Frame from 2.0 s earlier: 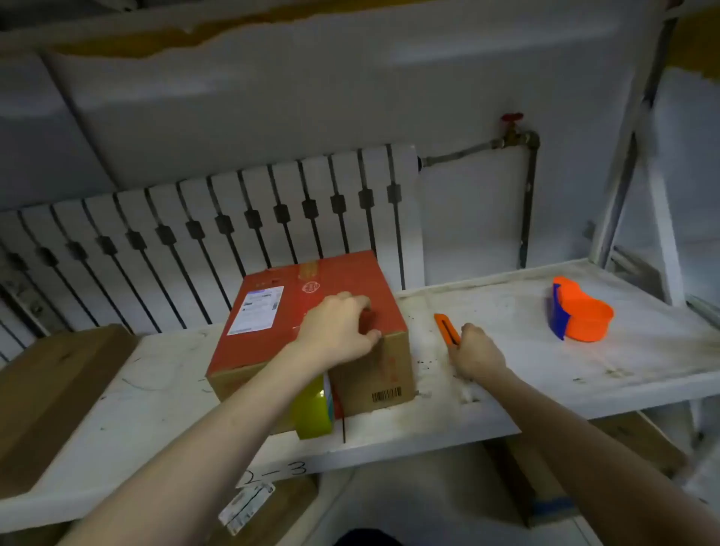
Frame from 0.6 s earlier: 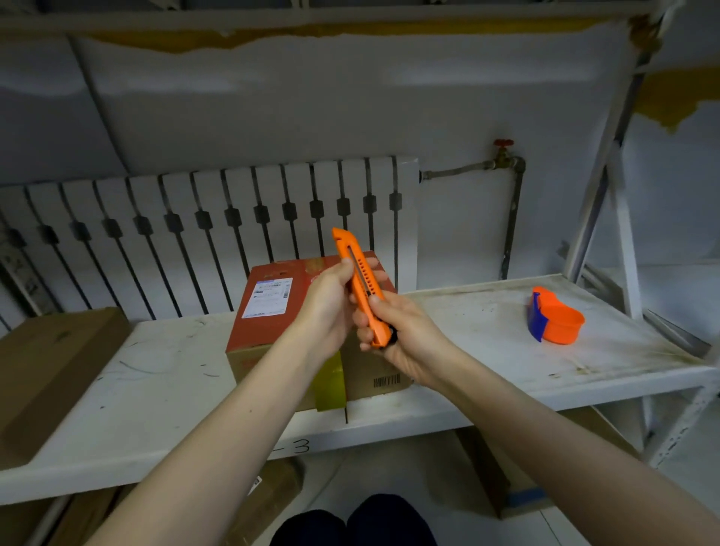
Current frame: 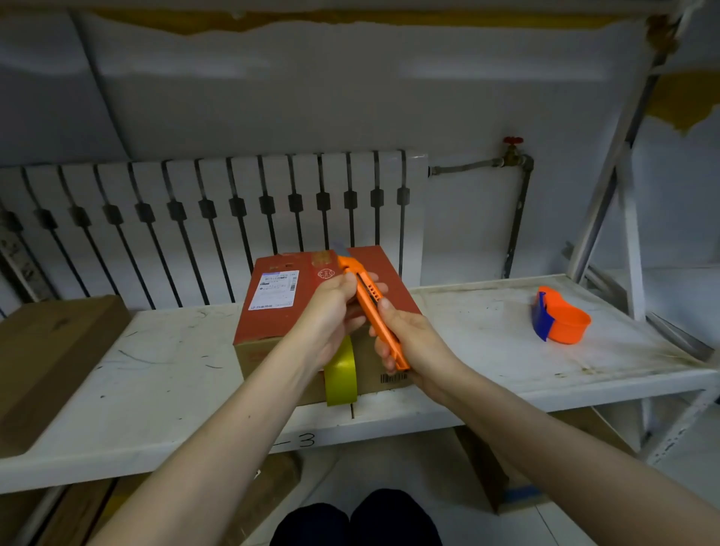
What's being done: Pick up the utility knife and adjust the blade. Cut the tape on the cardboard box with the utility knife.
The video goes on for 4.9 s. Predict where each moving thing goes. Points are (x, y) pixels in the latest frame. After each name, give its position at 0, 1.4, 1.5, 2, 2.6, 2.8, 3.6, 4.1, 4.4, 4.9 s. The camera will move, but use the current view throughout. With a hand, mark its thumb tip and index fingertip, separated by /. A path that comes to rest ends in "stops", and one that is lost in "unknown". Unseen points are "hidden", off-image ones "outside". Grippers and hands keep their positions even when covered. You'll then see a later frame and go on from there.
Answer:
orange utility knife: (372, 308) (348, 303) (346, 304) (345, 304) (364, 323) (382, 337) (395, 322) (369, 285) (370, 285) (375, 288)
yellow tape roll: (341, 373) (340, 369) (341, 374) (355, 445) (351, 443) (353, 440) (341, 466) (296, 366) (276, 295) (254, 290)
left hand: (352, 271)/(379, 277) (343, 344)/(343, 370) (345, 355)/(342, 382) (353, 394)/(349, 416) (355, 411)/(351, 406) (343, 388)/(346, 404) (339, 410)/(333, 427) (316, 332)/(305, 332) (290, 291)/(280, 281) (270, 302)/(284, 291)
right hand: (379, 298)/(366, 332) (337, 313)/(357, 303) (338, 313)/(357, 303) (338, 313)/(355, 305) (376, 328)/(384, 323) (392, 338)/(398, 327) (404, 324)/(413, 317) (379, 293)/(383, 282) (368, 291)/(382, 285) (368, 311)/(355, 307)

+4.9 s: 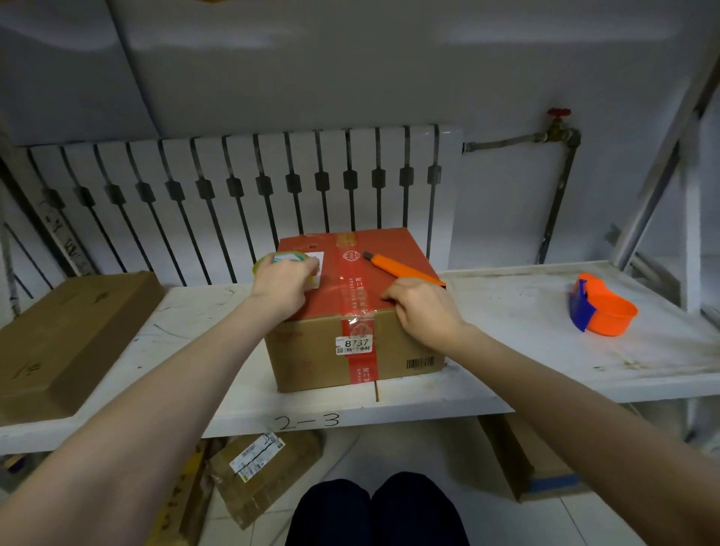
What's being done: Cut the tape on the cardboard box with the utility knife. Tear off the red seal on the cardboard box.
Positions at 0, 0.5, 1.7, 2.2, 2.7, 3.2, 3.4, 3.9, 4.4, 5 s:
left hand: (297, 283)/(311, 272) (322, 287)/(321, 271) (362, 333)/(355, 342) (361, 333)/(359, 340) (358, 347)/(352, 347) (356, 312)/(350, 296) (357, 311)/(351, 296) (354, 313)/(350, 297) (353, 314)/(351, 299) (364, 321)/(351, 303)
right hand: (397, 295)/(383, 290) (399, 308)/(383, 305) (351, 315)/(358, 302) (362, 325)/(363, 306) (362, 321)/(362, 304) (375, 308)/(366, 304) (391, 333)/(380, 330) (369, 345)/(364, 345) (361, 332)/(350, 336) (363, 338)/(362, 340)

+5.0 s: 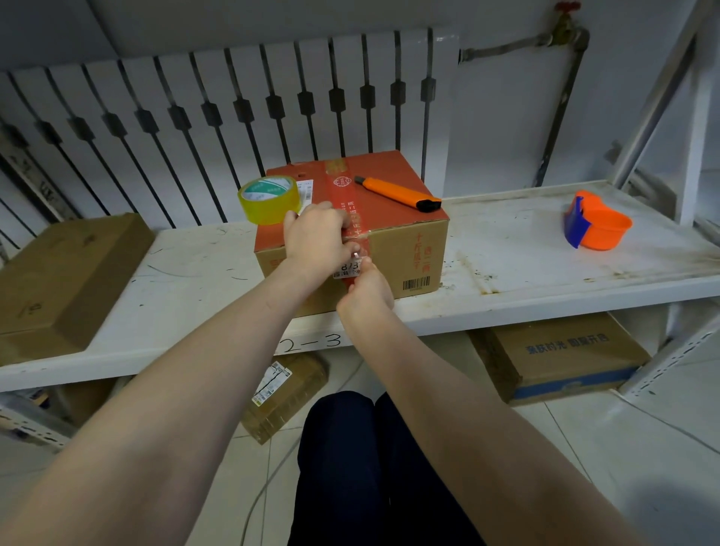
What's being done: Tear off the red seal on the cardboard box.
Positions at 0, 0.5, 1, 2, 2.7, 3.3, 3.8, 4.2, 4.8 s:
left hand: (359, 241)/(345, 224) (358, 247)/(344, 225) (345, 262)/(342, 226) (356, 240)/(338, 230) (344, 235)/(343, 224) (350, 252)/(343, 226) (347, 250)/(338, 218) (351, 253)/(337, 211) (343, 256)/(330, 198)
right hand: (359, 258)/(358, 261) (371, 220)/(380, 209) (362, 267)/(365, 222) (357, 251)/(368, 227) (353, 236)/(365, 228) (365, 250)/(366, 223) (347, 245)/(344, 217) (347, 251)/(347, 203) (356, 249)/(354, 215)

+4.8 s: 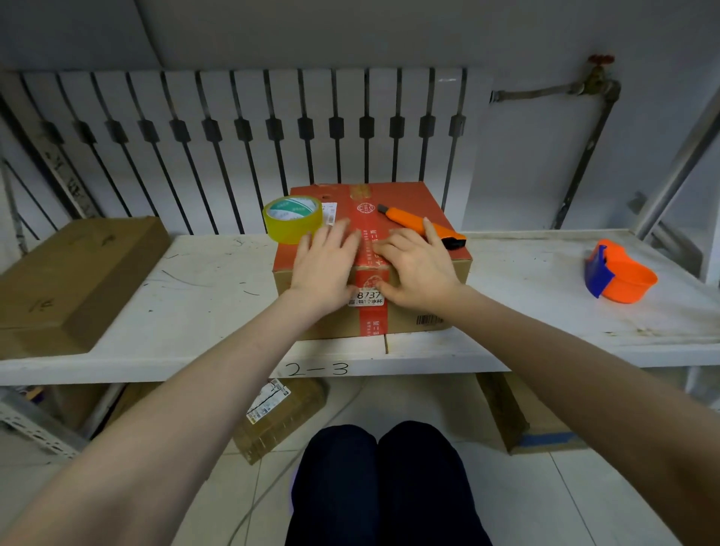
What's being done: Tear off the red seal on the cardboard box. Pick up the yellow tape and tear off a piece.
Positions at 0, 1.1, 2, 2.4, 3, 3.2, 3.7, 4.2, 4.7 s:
yellow tape roll: (292, 218) (286, 216) (359, 208) (370, 211) (365, 220) (370, 225) (372, 232) (363, 237) (359, 242)
left hand: (361, 285)/(354, 226) (332, 236)/(339, 206) (362, 229)/(356, 210) (377, 231)/(375, 215) (376, 242)/(377, 230) (377, 244)/(378, 239) (363, 223)/(371, 226) (351, 236)/(356, 225) (348, 233)/(352, 231)
right hand: (376, 280)/(376, 245) (376, 268)/(366, 241) (366, 211)/(392, 160) (377, 215)/(382, 184) (377, 231)/(381, 197) (379, 240)/(377, 220) (375, 217)/(369, 224) (371, 234)/(367, 236) (367, 239)/(364, 241)

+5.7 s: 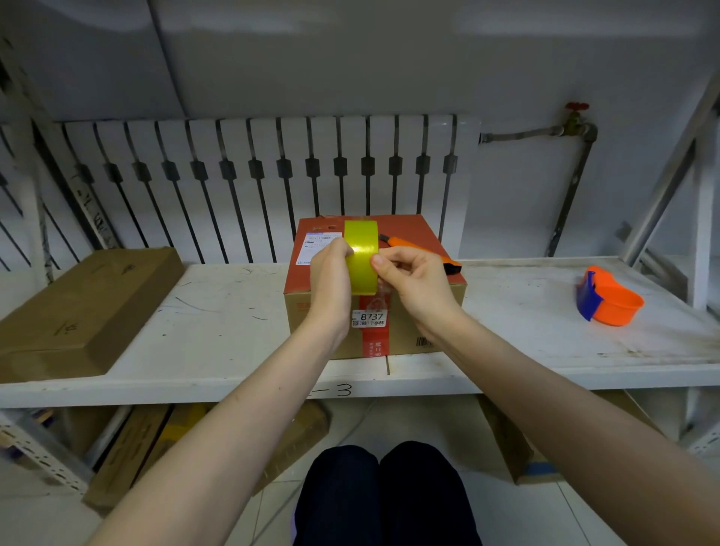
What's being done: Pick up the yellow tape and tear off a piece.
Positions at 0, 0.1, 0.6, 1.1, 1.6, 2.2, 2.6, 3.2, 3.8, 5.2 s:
yellow tape roll: (361, 257) (360, 259) (366, 263) (371, 258) (374, 260) (379, 274) (385, 277) (382, 278) (364, 262) (369, 251)
left hand: (349, 250)/(352, 255) (350, 254)/(350, 256) (379, 275)/(380, 259) (383, 277)/(383, 258) (386, 278)/(385, 254) (384, 276)/(384, 268) (397, 291)/(390, 280) (386, 274)/(380, 272) (379, 229)/(352, 217) (365, 192)/(366, 203)
right hand: (373, 257)/(367, 260) (372, 258)/(365, 260) (386, 256)/(384, 253) (384, 254)/(386, 252) (385, 260)/(394, 246) (389, 258)/(387, 248) (406, 245)/(405, 249) (413, 261)/(411, 265) (375, 196)/(375, 203) (382, 202)/(395, 203)

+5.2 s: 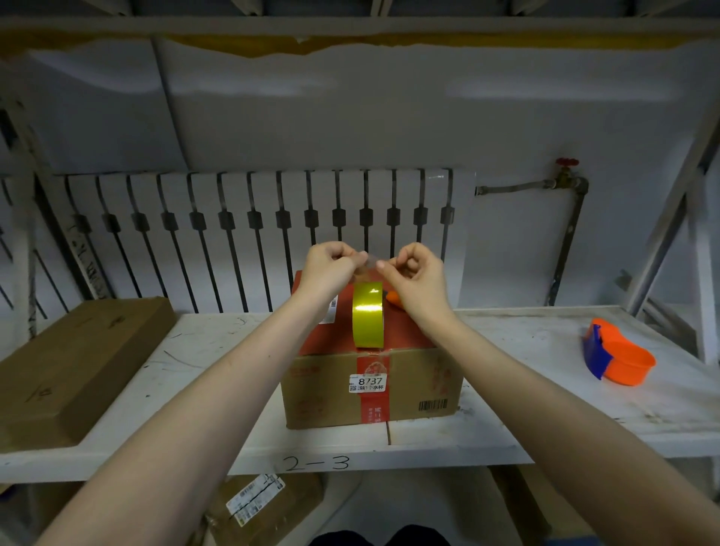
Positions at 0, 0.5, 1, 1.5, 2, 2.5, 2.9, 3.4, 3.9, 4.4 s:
left hand: (364, 253)/(365, 265) (358, 256)/(356, 263) (360, 263)/(350, 249) (358, 260)/(346, 247) (359, 272)/(352, 263) (367, 269)/(363, 258) (366, 265)/(363, 260) (366, 265)/(368, 266) (369, 266)/(368, 269) (366, 268)/(363, 272)
right hand: (381, 264)/(395, 265) (384, 256)/(394, 254) (377, 249)/(397, 216) (379, 275)/(388, 270) (381, 273)/(377, 260) (381, 273)/(380, 261) (380, 272)/(378, 265) (379, 275)/(379, 267) (391, 263)/(396, 254) (374, 270)/(373, 272)

